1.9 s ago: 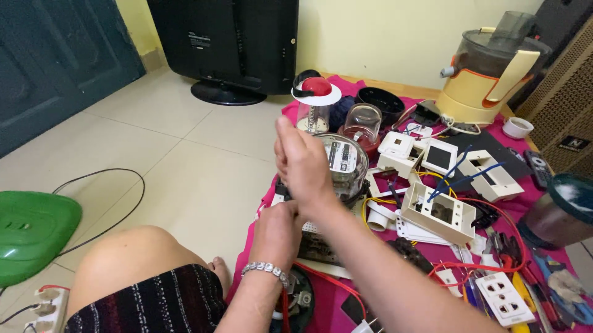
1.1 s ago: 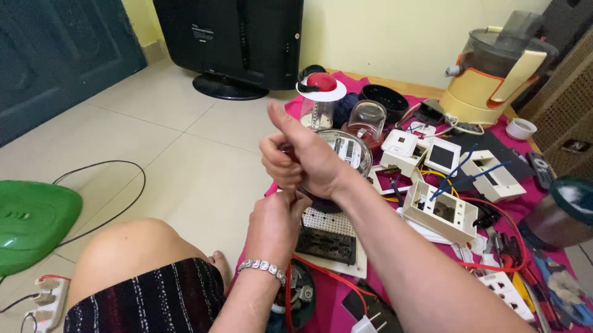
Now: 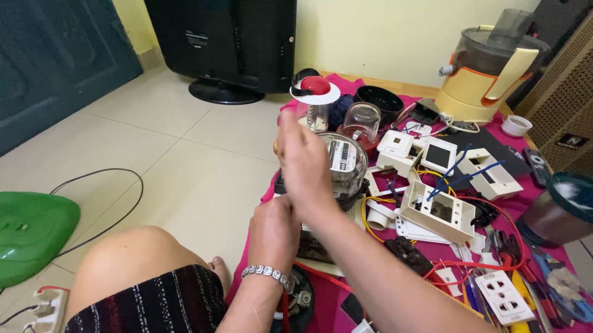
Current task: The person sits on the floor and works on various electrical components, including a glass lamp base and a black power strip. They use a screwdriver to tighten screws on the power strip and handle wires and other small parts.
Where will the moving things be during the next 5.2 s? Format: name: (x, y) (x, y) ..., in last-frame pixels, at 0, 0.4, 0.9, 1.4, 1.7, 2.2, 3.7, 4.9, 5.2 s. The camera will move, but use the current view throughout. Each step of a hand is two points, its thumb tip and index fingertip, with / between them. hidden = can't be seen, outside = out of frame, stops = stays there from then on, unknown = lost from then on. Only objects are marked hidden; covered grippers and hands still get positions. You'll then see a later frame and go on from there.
red-handled screwdriver: (297, 158) (299, 155) (294, 159) (289, 163) (286, 165) (293, 168) (319, 181) (352, 171) (350, 247)
left hand: (292, 211)/(297, 211) (292, 208)/(298, 212) (301, 211)/(303, 211) (301, 213)/(300, 212) (296, 208)/(299, 210) (307, 215)/(301, 215) (292, 231)/(295, 217) (281, 234)/(297, 238) (283, 230)/(294, 241)
right hand: (290, 110)/(282, 155) (267, 127)/(276, 137) (273, 121)/(270, 147) (257, 140)/(260, 144) (268, 167)/(288, 150) (280, 171)/(282, 145) (318, 174)/(314, 148) (354, 184)/(340, 165) (334, 270)/(337, 235)

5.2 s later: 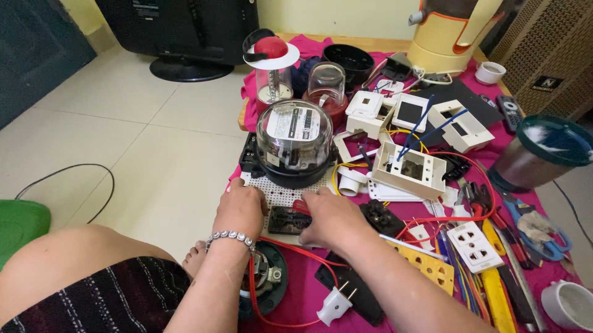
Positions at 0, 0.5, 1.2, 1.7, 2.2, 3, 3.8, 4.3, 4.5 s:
red-handled screwdriver: (320, 215) (338, 201) (450, 220) (455, 216) (476, 222) (454, 192) (454, 208) (469, 207) (467, 211)
black power strip body: (292, 221) (312, 207) (420, 216) (362, 204) (341, 207) (355, 224) stops
red wire: (445, 219) (445, 219) (445, 219) (445, 219) (445, 219) (441, 223) (430, 222) stops
left hand: (252, 206)/(265, 216) (262, 207)/(268, 210) (362, 221)/(368, 220) (353, 189)/(342, 188) (353, 212)/(322, 175) (415, 209)/(412, 184) (396, 199)/(404, 194) (393, 200)/(399, 196) (395, 205)/(400, 196)
right hand: (304, 240)/(308, 205) (317, 225)/(334, 201) (416, 238)/(435, 220) (415, 227)/(434, 203) (457, 228)/(466, 219) (430, 204)/(441, 206) (425, 205)/(426, 210) (434, 195)/(437, 201) (436, 194)/(436, 203)

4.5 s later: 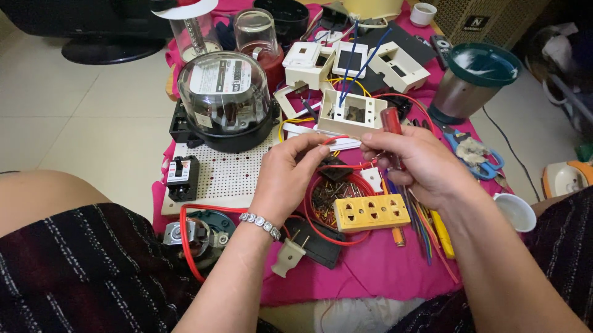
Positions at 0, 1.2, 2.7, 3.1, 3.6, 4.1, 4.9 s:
red-handled screwdriver: (395, 143) (367, 147) (374, 142) (381, 144) (354, 154) (366, 151) (358, 187)
red wire: (363, 166) (339, 168) (333, 168) (334, 168) (336, 172) (337, 173) (322, 170)
left hand: (327, 150)/(333, 141) (328, 148)/(331, 148) (317, 148)/(319, 149) (317, 149)/(320, 150) (329, 155)/(332, 157) (330, 163)/(335, 158) (291, 143)/(294, 138)
right hand: (364, 132)/(367, 142) (347, 147)/(353, 156) (365, 143)/(368, 140) (371, 146)/(368, 138) (348, 153)/(348, 148) (352, 153)/(354, 150) (369, 178)/(347, 188)

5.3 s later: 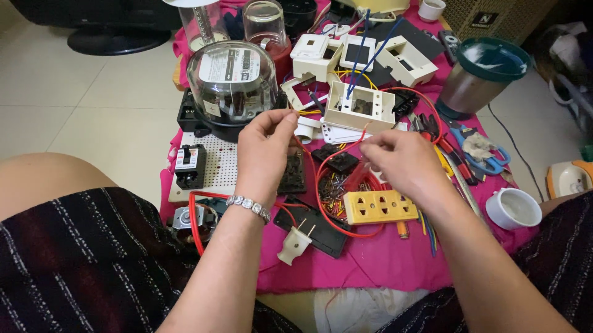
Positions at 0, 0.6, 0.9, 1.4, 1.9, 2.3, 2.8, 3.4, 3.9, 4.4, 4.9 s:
red wire: (343, 152) (331, 158) (328, 159) (331, 154) (342, 150) (334, 146) (340, 147) (341, 146) (345, 143) stops
left hand: (293, 119)/(296, 116) (331, 128)/(329, 126) (339, 139)/(332, 134) (333, 138)/(334, 134) (339, 153)/(343, 147) (331, 146)/(335, 142) (335, 150)/(338, 147) (333, 143)/(339, 142) (340, 147)/(339, 143) (339, 148)/(338, 146) (343, 153)/(344, 148)
right hand: (365, 154)/(362, 152) (338, 148)/(337, 144) (334, 149)/(331, 153) (345, 138)/(346, 112) (357, 141)/(354, 148) (376, 116)/(364, 138) (355, 145)/(351, 158) (353, 149)/(352, 140) (363, 129)/(354, 146) (354, 141)/(351, 147) (361, 139)/(359, 144)

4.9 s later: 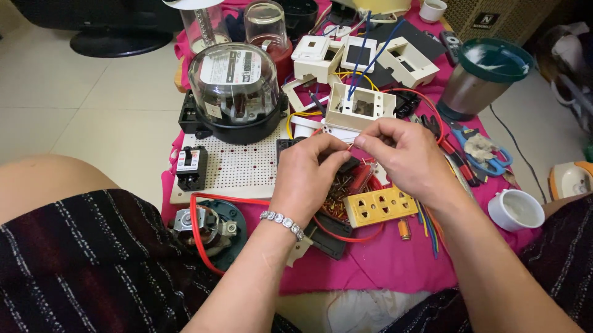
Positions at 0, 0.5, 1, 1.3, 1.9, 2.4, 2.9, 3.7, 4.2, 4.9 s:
red-handled screwdriver: (366, 171) (366, 171) (366, 171) (366, 171) (366, 171) (366, 171) (366, 171) (366, 171) (366, 171) (386, 168)
black power strip body: (282, 150) (288, 158) (294, 164) (293, 166) (306, 127) (301, 128) (309, 127) (318, 139) (299, 138) (302, 142)
red wire: (350, 148) (386, 157) (384, 146) (386, 148) (386, 152) (385, 151) (381, 152) (375, 155) (395, 158) (403, 156)
left hand: (346, 156)/(347, 151) (343, 143)/(339, 136) (307, 170)/(273, 149) (299, 174)/(275, 156) (310, 129)/(288, 114) (307, 132)/(291, 113) (293, 119)/(301, 122) (317, 130)/(311, 122) (294, 134)/(290, 123) (295, 138)/(296, 130)
right hand: (364, 142)/(362, 147) (327, 174)/(326, 167) (365, 132)/(363, 132) (355, 136)/(350, 133) (347, 140)/(346, 140) (345, 148)/(346, 147) (340, 153)/(342, 152) (337, 156)/(334, 147) (422, 146)/(426, 148) (362, 169)/(392, 150)

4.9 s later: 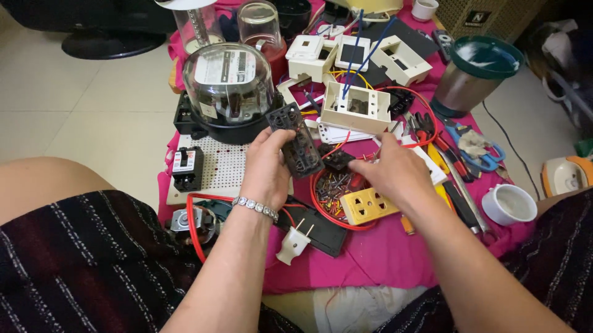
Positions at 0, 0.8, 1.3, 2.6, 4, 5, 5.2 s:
red-handled screwdriver: (372, 159) (387, 180) (380, 183) (386, 196) (379, 175) (372, 163) (372, 164)
right hand: (355, 165)/(384, 146) (402, 196)/(378, 176) (389, 192)/(368, 178) (403, 189)/(392, 186) (383, 189)/(381, 202) (379, 165)/(377, 185) (381, 166)/(377, 185)

